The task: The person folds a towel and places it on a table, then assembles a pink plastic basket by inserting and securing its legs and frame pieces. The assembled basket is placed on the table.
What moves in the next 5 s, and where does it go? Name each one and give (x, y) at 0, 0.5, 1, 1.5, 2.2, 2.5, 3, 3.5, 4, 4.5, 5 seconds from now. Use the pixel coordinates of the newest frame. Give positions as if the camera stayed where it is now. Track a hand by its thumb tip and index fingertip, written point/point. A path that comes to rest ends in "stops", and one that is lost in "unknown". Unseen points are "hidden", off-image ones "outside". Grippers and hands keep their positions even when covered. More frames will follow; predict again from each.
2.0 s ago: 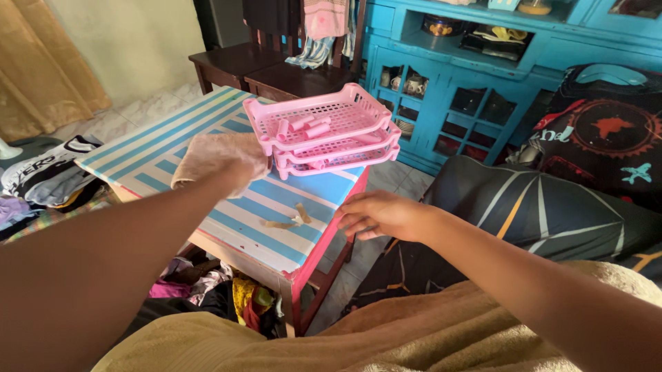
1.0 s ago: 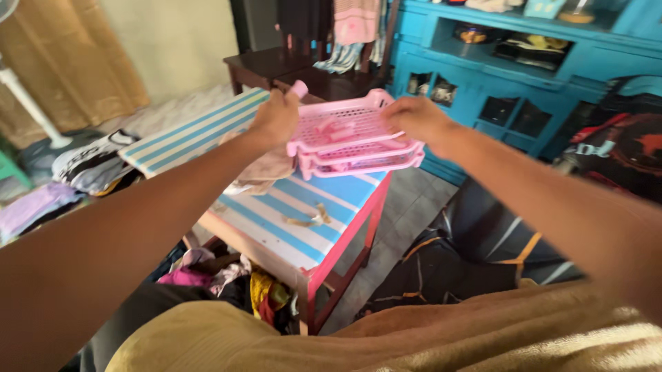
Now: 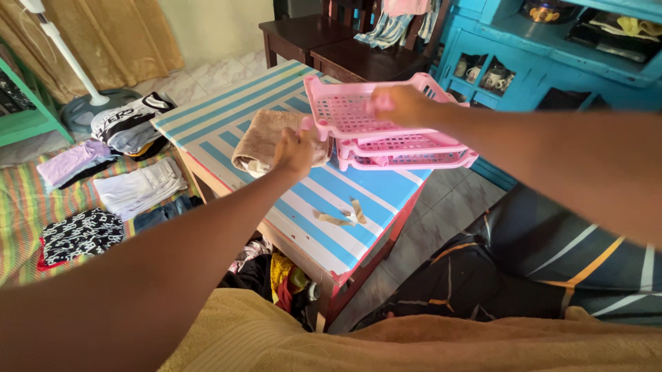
pink perforated basket tray: (374, 107) (374, 107) (374, 107) (374, 107) (378, 107) (395, 66) (491, 124) (440, 197) (440, 169) (468, 170) (516, 147)
short pink plastic leg: (306, 124) (296, 179) (276, 158) (316, 158) (478, 178) (533, 169) outside (622, 53) (655, 43) (642, 88) outside
short pink plastic leg: (381, 103) (324, 183) (331, 190) stops
left hand: (302, 130)/(294, 137) (303, 175)/(292, 181) (273, 165)/(270, 174) (316, 164)/(320, 151) (391, 145)/(397, 132) (415, 99)/(418, 87) (537, 158)/(516, 146) (549, 13)/(517, 99) outside/(508, 50) outside/(520, 63) outside/(547, 73)
right hand: (375, 112)/(373, 104) (319, 197)/(328, 181) (342, 196)/(328, 169) (331, 179)/(321, 144) (465, 182)/(467, 172) (523, 160)/(502, 169) outside/(648, 26) (574, 46)/(569, 70) (619, 71)/(607, 70) (618, 120)/(639, 85) (647, 90)/outside

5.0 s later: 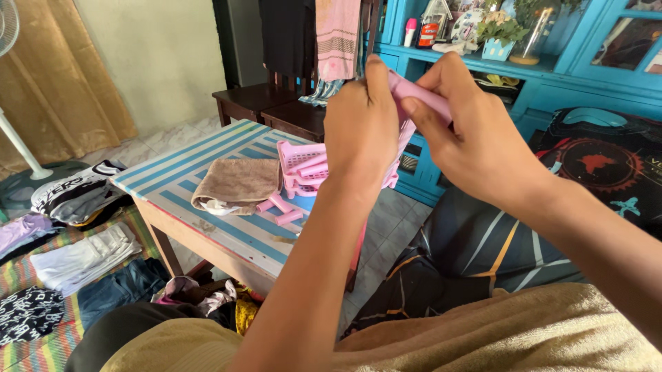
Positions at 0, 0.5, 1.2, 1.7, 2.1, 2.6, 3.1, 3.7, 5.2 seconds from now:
pink perforated basket tray: (397, 150) (387, 172) (377, 162) (382, 161) (376, 161) (383, 161) (381, 164) (374, 135) (310, 208)
short pink plastic leg: (422, 98) (424, 105) (389, 107) (403, 88) (399, 95) (408, 97) (411, 89) (323, 54) (242, 267)
left hand: (374, 56)/(394, 105) (372, 66)/(387, 109) (371, 70)/(370, 91) (408, 119)/(391, 64) (406, 121)/(386, 71) (414, 134)/(401, 76) (420, 124)/(399, 67) (322, 56)/(316, 42) (258, 128)/(274, 166)
right hand: (413, 105)/(432, 95) (405, 93)/(421, 108) (403, 146)/(385, 74) (415, 125)/(399, 55) (411, 131)/(398, 64) (420, 115)/(399, 64) (421, 111)/(402, 63) (476, 62)/(457, 70) (343, 189)/(338, 190)

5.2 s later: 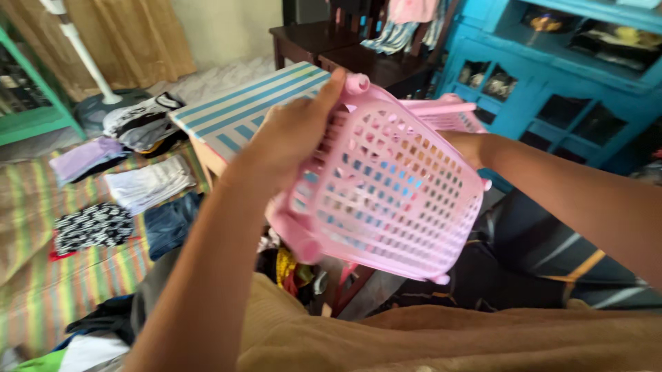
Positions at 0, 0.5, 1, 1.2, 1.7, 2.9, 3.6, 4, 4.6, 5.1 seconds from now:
pink perforated basket tray: (385, 186) (344, 203) (478, 157) (538, 146) (543, 164) (517, 173) (482, 193) (480, 202) (476, 220) (499, 214)
short pink plastic leg: (298, 240) (271, 251) (449, 245) (495, 249) (496, 267) (470, 255) (436, 263) (422, 266) (409, 273) (406, 268)
short pink plastic leg: hidden hidden (620, 24) outside outside (643, 61) (569, 106) (584, 119) (572, 144) (624, 151)
left hand: (336, 78)/(345, 127) (327, 98)/(334, 141) (472, 25)/(474, 93) outside/(535, 76) outside/(539, 81) (540, 20)/(513, 62) (509, 50)/(490, 99) (520, 69)/(493, 105) (539, 90)/(500, 133) (575, 78)/(537, 122)
right hand: (413, 160)/(405, 158) (380, 184)/(375, 177) (618, 30)/(605, 22) outside outside (632, 81)/(642, 47) (549, 96)/(540, 118) (576, 96)/(612, 139) (568, 119)/(560, 143) outside/(588, 60)

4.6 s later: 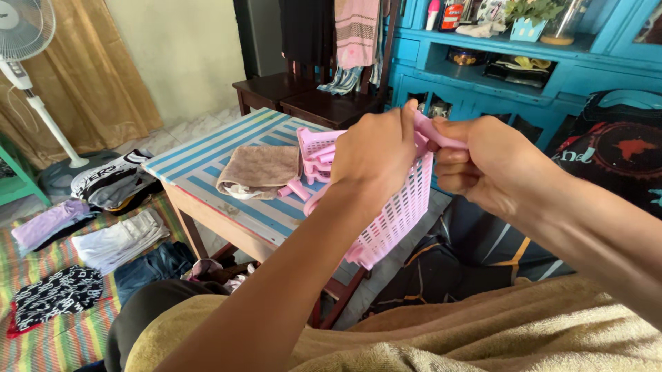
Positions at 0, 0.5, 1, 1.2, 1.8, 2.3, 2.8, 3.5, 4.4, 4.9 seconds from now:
pink perforated basket tray: (397, 202) (409, 192) (433, 194) (436, 197) (442, 191) (432, 184) (393, 155) (375, 204) (394, 219) (396, 187)
short pink plastic leg: (355, 253) (349, 247) (355, 249) (361, 257) (372, 244) (380, 250) (367, 225) (407, 325) (421, 303) (428, 293)
short pink plastic leg: (442, 134) (459, 131) (486, 117) (485, 119) (475, 94) (469, 89) (447, 86) (439, 111) (479, 107) (464, 106)
left hand: (412, 101)/(404, 137) (426, 90)/(422, 124) (448, 71)/(432, 132) (447, 82)/(438, 132) (426, 70)/(422, 102) (436, 57)/(432, 107) (397, 52)/(403, 91) (417, 45)/(484, 63) outside (409, 14)/(421, 65)
right hand: (437, 119)/(433, 134) (529, 3)/(435, 80) (562, 12)/(468, 75) (535, 31)/(466, 80) outside/(432, 93) (508, 7)/(458, 55) (443, 95)/(459, 87) (432, 134)/(449, 120) (469, 82)/(479, 137) (447, 87)/(472, 128)

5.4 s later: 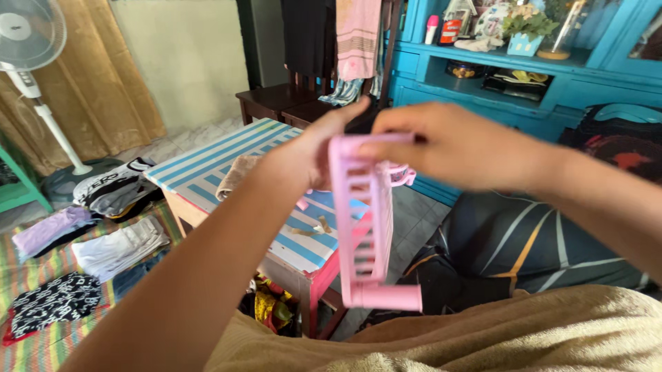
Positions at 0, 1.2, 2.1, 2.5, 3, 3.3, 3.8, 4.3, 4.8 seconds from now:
pink perforated basket tray: (362, 217) (271, 182) (303, 171) (376, 185) (378, 198) (386, 201) (389, 200) (397, 191) (379, 199)
short pink plastic leg: (391, 298) hidden hidden (378, 253) (389, 271) (395, 282) (398, 286) (392, 274) (387, 263)
short pink plastic leg: (385, 143) (322, 266) (322, 276) (367, 309) (372, 322) (387, 338) (389, 344) (391, 335) (379, 323)
short pink plastic leg: hidden hidden (369, 97) (453, 64) (491, 45) (493, 47) (461, 66) (478, 68) (443, 83)
left hand: (364, 106)/(387, 151) (261, 77)/(256, 96) (324, 96)/(317, 108) (423, 121)/(411, 115) (435, 124)/(425, 121) (439, 121)/(422, 121) (440, 119)/(420, 119) (400, 32)/(415, 110) (390, 54)/(399, 99)
right hand: (361, 151)/(378, 164) (347, 62)/(344, 81) (380, 106)/(375, 109) (452, 77)/(435, 56) (506, 70)/(489, 57) (506, 43)/(500, 44) (461, 77)/(467, 50) (465, 88)/(457, 52) (435, 100)/(429, 69)

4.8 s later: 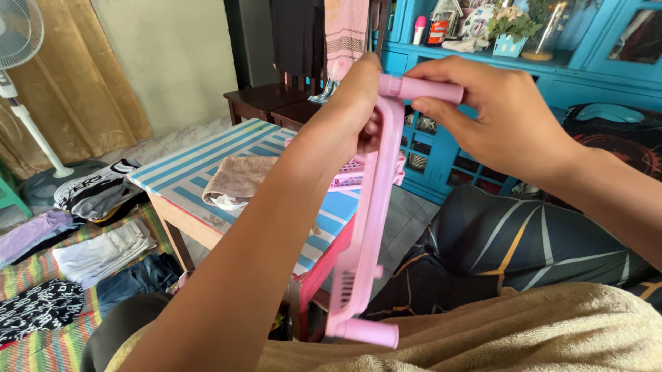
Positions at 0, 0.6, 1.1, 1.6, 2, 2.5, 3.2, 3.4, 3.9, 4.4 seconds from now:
pink perforated basket tray: (369, 207) (356, 228) (359, 230) (362, 229) (390, 240) (389, 240) (354, 191) (360, 206) (394, 199) (263, 182)
short pink plastic leg: (378, 272) (355, 308) (362, 286) (375, 300) (394, 319) (389, 322) (326, 287) (353, 264) (377, 300) hidden
short pink plastic leg: (370, 333) (332, 366) (340, 348) (358, 369) hidden hidden (278, 347) (312, 320) (321, 338) (172, 236)
short pink plastic leg: (431, 91) (425, 121) (408, 138) (440, 109) (459, 141) (466, 148) (459, 75) (473, 79) (489, 67) (420, 150)
left hand: (378, 60)/(388, 105) (374, 91)/(400, 125) (372, 102)/(399, 142) outside outside (429, 15)/outside (389, 24)/(422, 60) (434, 76)/(426, 108) (454, 74)/(441, 107) (401, 141)/(390, 134)
right hand: (423, 108)/(417, 77) (404, 121)/(406, 123) (404, 141)/(416, 160) (418, 129)/(435, 121) (434, 159)/(455, 163) (437, 160)/(446, 180) (452, 59)/(444, 106) outside/(459, 46) (505, 16)/(445, 48) (432, 84)/(404, 99)

